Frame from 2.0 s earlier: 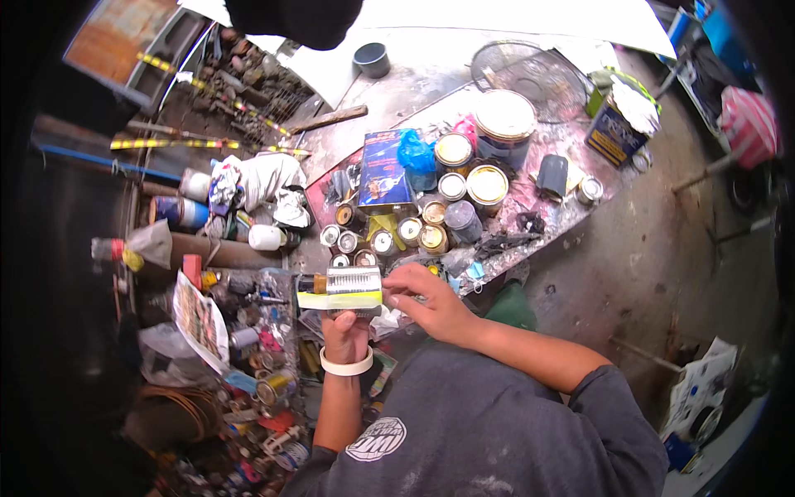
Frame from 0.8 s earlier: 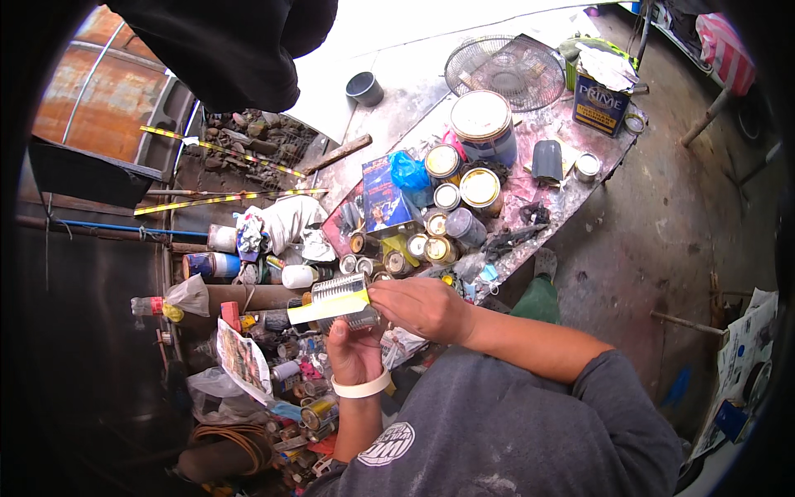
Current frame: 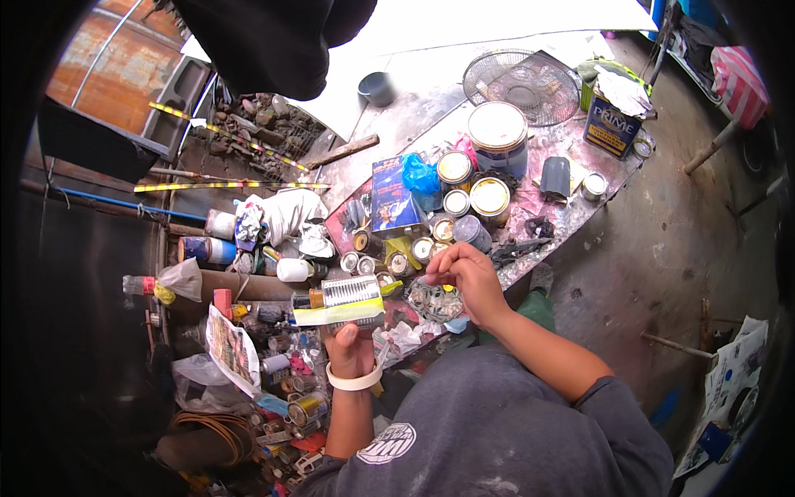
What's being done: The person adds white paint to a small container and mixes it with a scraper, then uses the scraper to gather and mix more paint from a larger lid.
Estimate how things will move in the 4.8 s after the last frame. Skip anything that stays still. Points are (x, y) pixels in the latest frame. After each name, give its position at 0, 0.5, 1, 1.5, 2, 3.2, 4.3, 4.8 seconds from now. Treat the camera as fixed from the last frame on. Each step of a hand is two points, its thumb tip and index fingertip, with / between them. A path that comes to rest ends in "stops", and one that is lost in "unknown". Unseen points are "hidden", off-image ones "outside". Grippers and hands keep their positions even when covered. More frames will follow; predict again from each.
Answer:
small ribbed silver paint can: (352, 299) (379, 298) (404, 305) (415, 319) (426, 322) (432, 328) (457, 332) (463, 332)
small amber bottle with yellow tape: (311, 301) (339, 307) (366, 310) (401, 323) (412, 325) (421, 331) (405, 341) (409, 325)
left hand: (349, 328)/(345, 287) (382, 330)/(354, 293) (412, 334)/(385, 298) (443, 335)/(403, 295) (453, 338)/(417, 303) (452, 349)/(424, 305) (472, 351)/(454, 301) (472, 347)/(429, 281)
right hand: (444, 263)/(426, 263) (415, 311)/(405, 288) (424, 321)/(414, 305) (436, 329)/(433, 320) (451, 326)/(443, 314) (456, 306)/(463, 318) (452, 340)/(432, 298) (453, 324)/(447, 287)

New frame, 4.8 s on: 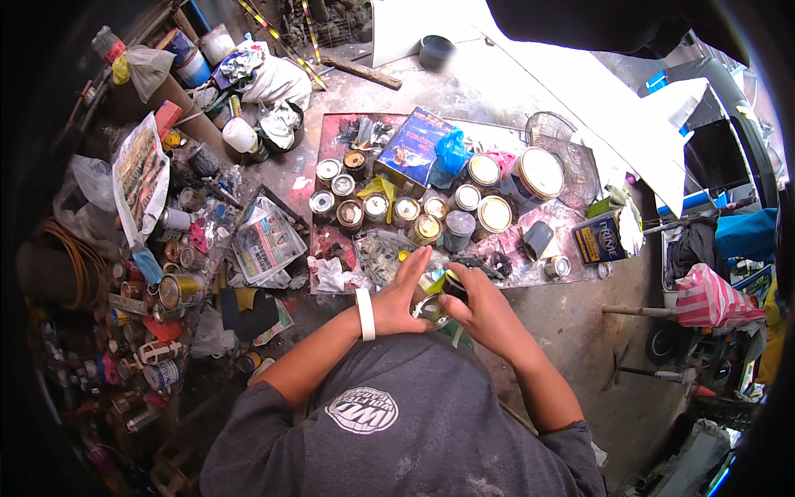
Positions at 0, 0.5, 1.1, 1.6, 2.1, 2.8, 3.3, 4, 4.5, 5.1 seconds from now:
small ribbed silver paint can: (430, 311) (390, 304) (317, 342) (316, 355) (326, 328) (471, 291) (486, 292) (526, 308) (561, 284) (542, 268)
small amber bottle with yellow tape: (451, 285) (448, 233) (352, 250) (323, 234) (325, 233) (336, 241) stops
small round metal can lid: hidden hidden hidden hidden hidden (473, 289) (488, 291) (528, 307) (563, 283) (542, 267)
left hand: (430, 328)/(426, 246) (399, 329)/(384, 256) (331, 358)/(302, 324) (325, 377)/(296, 349) (330, 347)/(314, 316) (438, 285)/(443, 261) (446, 283)/(443, 276) (484, 322)/(506, 283) (525, 299)/(531, 267) (511, 283)/(515, 255)
right hand: (444, 302)/(453, 265) (439, 241)/(453, 217) (354, 259)/(358, 239) (324, 243)/(322, 222) (333, 264)/(332, 241) (452, 296)/(459, 278) (466, 299)/(477, 285) (491, 311)/(496, 296) (591, 277)/(591, 274) (637, 248)/(635, 251)

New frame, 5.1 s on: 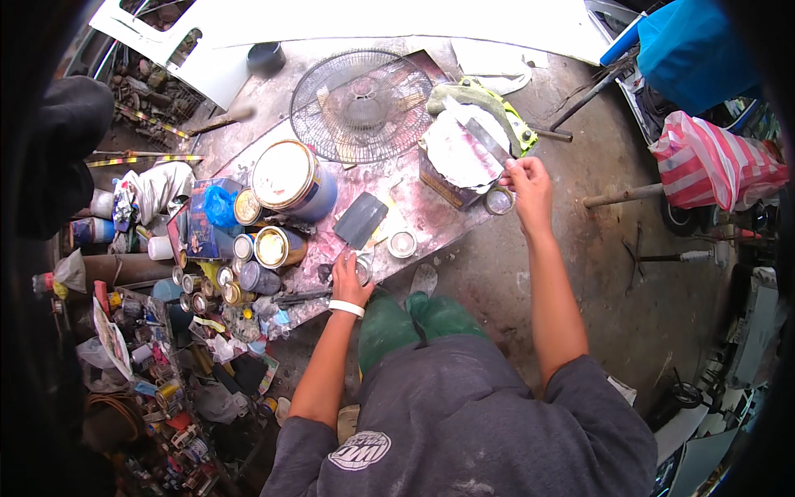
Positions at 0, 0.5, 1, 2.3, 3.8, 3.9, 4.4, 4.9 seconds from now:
long flat metal scraper: (489, 143) (518, 152) (467, 289) (434, 258) (404, 314) (403, 312) (397, 317) (397, 320)
small round metal can lid: (401, 244) (401, 243) (402, 242) (384, 239) hidden hidden hidden hidden
left hand: (370, 281)/(352, 252) (408, 236)/(397, 208) (398, 258)/(389, 229) (377, 242)/(377, 238) (361, 285)/(346, 259) (364, 283)/(348, 258) stops
right hand: (509, 160)/(509, 167) (577, 164)/(571, 167) (446, 235)/(450, 238) (429, 260)/(428, 258) (377, 278)/(379, 280) stops

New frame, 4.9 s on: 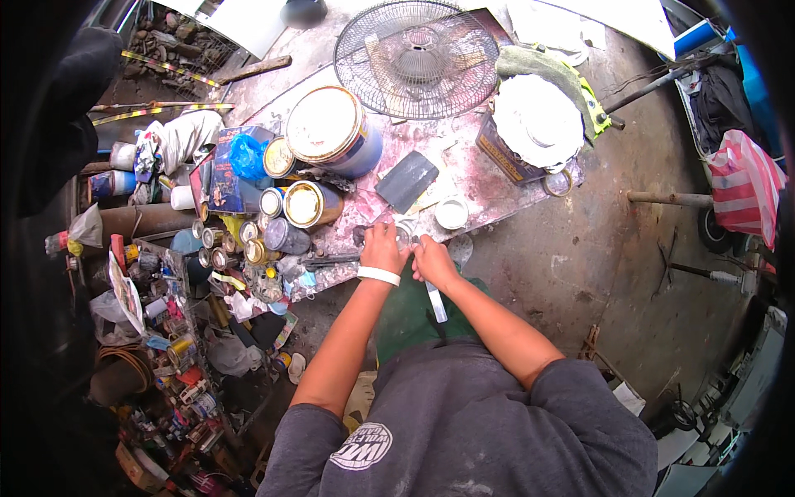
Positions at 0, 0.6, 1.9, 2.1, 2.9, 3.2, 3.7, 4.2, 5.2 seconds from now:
long flat metal scraper: (434, 294) (447, 285) (436, 294) (442, 288) (412, 237) (414, 234) (496, 249) (521, 258) (500, 256)
small round metal can lid: (400, 237) (402, 235) (401, 235) (400, 234) (402, 233) (395, 235) (386, 235) (375, 233) (310, 206)
left hand: (405, 250)/(392, 224) (404, 250)/(395, 225) (402, 249)/(392, 224) (403, 249)/(392, 223) (400, 248)/(389, 222) (396, 243)/(384, 222) (374, 235)/(378, 230) (366, 232)/(372, 230) (313, 209)/(315, 211)
right hand: (414, 246)/(416, 252) (413, 242)/(418, 247) (412, 244)/(414, 253) (414, 244)/(416, 252) (410, 239)/(416, 244) (418, 242)/(424, 246) (497, 254)/(498, 259) (519, 263)/(515, 268) (498, 260)/(495, 264)

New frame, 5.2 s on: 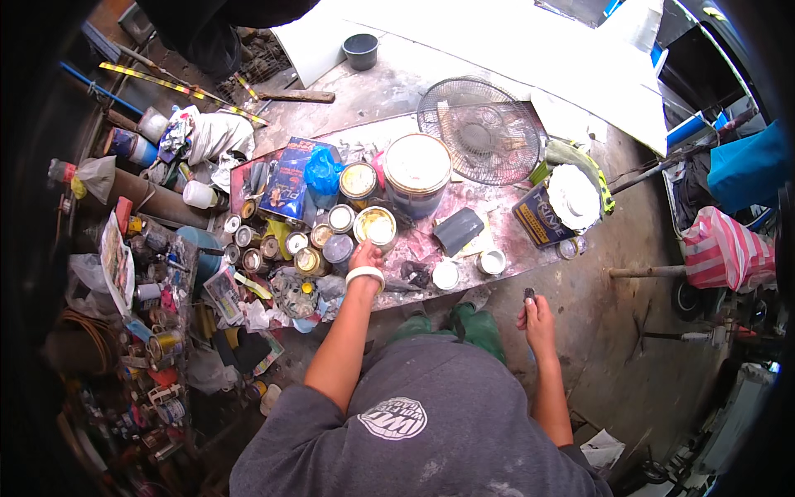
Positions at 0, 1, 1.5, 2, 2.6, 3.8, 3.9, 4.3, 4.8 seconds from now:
small ribbed silver paint can: (445, 276) (440, 278) (451, 283) (472, 269) (479, 265) (493, 261) stops
long flat metal scraper: (529, 297) (568, 297) (576, 289) (577, 290) (581, 291) (575, 293) stops
left hand: (367, 237)/(367, 239) (447, 292)/(424, 265) (455, 295)/(435, 270) (466, 281)/(449, 253) (462, 275)/(455, 248) (467, 270)/(465, 243) stops
right hand: (528, 300)/(524, 304) (578, 282)/(576, 288) (582, 275)/(583, 282) (582, 277)/(583, 284) (587, 278)/(588, 286) (581, 280)/(584, 288) stops

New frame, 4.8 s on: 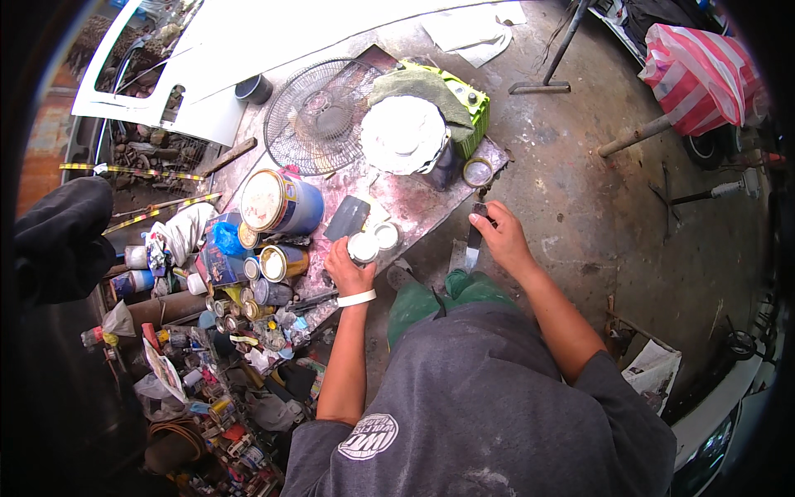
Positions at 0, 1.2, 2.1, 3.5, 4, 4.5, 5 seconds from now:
small ribbed silver paint can: (363, 248) (366, 247) (377, 246) (379, 242) (376, 244) (373, 271) (368, 289)
long flat metal scraper: (476, 235) (455, 237) (383, 254) (380, 263) (382, 257) (385, 233) (386, 236)
left hand: (369, 260)/(345, 237) (369, 261)/(348, 235) (386, 260)/(360, 237) (388, 255)/(358, 236) (390, 258)/(358, 239) (391, 281)/(354, 265) (385, 294)/(348, 286)
right hand: (473, 216)/(488, 222) (459, 230)/(462, 224) (414, 257)/(399, 251) (407, 277)/(395, 272) (408, 254)/(393, 248) (390, 228)/(389, 223) (393, 232)/(387, 227)

